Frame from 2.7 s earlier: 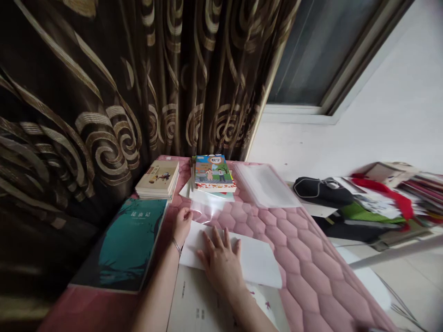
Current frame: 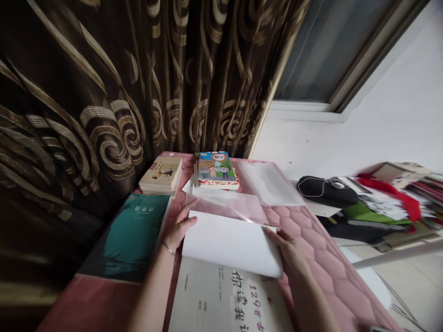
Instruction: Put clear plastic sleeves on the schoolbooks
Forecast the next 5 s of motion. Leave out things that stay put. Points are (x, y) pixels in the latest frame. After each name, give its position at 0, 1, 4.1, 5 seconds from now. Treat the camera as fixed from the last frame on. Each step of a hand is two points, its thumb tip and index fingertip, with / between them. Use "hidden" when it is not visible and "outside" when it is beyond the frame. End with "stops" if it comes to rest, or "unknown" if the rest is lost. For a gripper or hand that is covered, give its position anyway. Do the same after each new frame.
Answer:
left hand: (198, 218)/(199, 201) (201, 217)/(201, 207) (202, 213)/(202, 210) (204, 218)/(205, 214)

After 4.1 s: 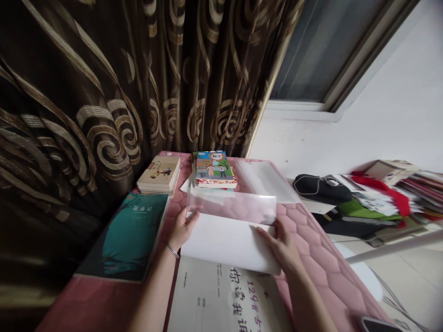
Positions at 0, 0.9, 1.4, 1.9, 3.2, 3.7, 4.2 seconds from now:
green and cream poetry schoolbook: (230, 274) (229, 275) (230, 273) (229, 272) (229, 270) (229, 265) (227, 265)
clear plastic book sleeve: (232, 207) (231, 207) (232, 206) (229, 205) (228, 203) (227, 200) (225, 200)
left hand: (200, 212)/(200, 208) (202, 216)/(203, 212) (201, 214)/(201, 213) (201, 215)/(199, 214) (200, 214)/(197, 213) (200, 214)/(198, 216) (199, 212)/(194, 219)
right hand: (258, 226)/(265, 223) (260, 220)/(268, 222) (269, 226)/(273, 230) (270, 229)/(273, 240) (269, 226)/(270, 234) (267, 225)/(271, 235) (262, 226)/(266, 238)

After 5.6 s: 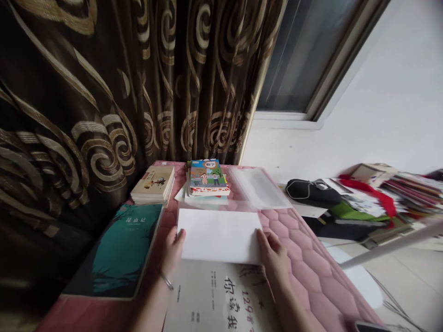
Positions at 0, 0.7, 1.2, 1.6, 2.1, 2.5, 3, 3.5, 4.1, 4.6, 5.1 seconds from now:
clear plastic book sleeve: (220, 208) (217, 206) (220, 211) (220, 216) (220, 218) (221, 219) (218, 219) (221, 219) (221, 220) (220, 220) (217, 226)
right hand: (258, 230)/(259, 243) (257, 231)/(257, 238) (258, 231)/(259, 239) (260, 233)/(261, 241) (259, 232)/(261, 241) (262, 235)/(262, 243) (258, 237)/(258, 245) (260, 238)/(258, 243) (261, 238)/(260, 245) (260, 237)/(259, 244) (254, 233)/(257, 233)

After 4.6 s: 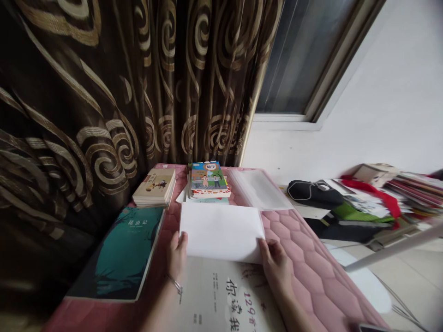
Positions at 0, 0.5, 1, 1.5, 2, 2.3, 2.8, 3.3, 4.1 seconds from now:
left hand: (187, 232)/(188, 237) (190, 232)/(187, 234) (190, 229)/(182, 221) (189, 237)/(188, 224) (219, 261)/(220, 241) (218, 254)/(216, 236) (213, 251)/(210, 233) (214, 233)/(213, 220) (212, 227)/(213, 214)
right hand: (261, 238)/(261, 246) (256, 234)/(259, 235) (252, 233)/(250, 232) (250, 235)/(246, 233) (249, 234)/(246, 233) (249, 233)/(246, 232) (217, 254)/(216, 238) (222, 253)/(221, 237) (211, 222)/(214, 212)

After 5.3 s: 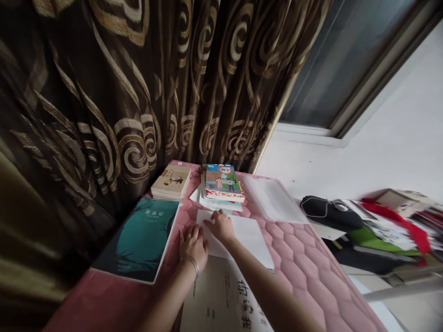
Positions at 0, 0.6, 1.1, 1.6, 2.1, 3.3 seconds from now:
left hand: (205, 240)/(203, 228) (206, 242)/(204, 229) (206, 242)/(203, 229) (205, 240)/(204, 229) (234, 247)/(230, 234) (266, 256)/(260, 235)
right hand: (208, 221)/(214, 218) (199, 212)/(204, 212) (198, 212)/(204, 213) (237, 237)/(234, 233) (259, 247)/(252, 239) (260, 234)/(265, 235)

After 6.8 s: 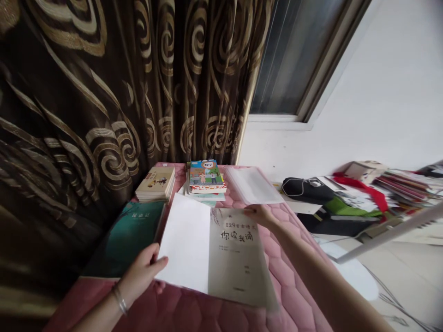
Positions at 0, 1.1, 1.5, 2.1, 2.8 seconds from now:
green and cream poetry schoolbook: (213, 250) hidden hidden (227, 255) (225, 256)
clear plastic book sleeve: (190, 242) hidden hidden (227, 255) (225, 256)

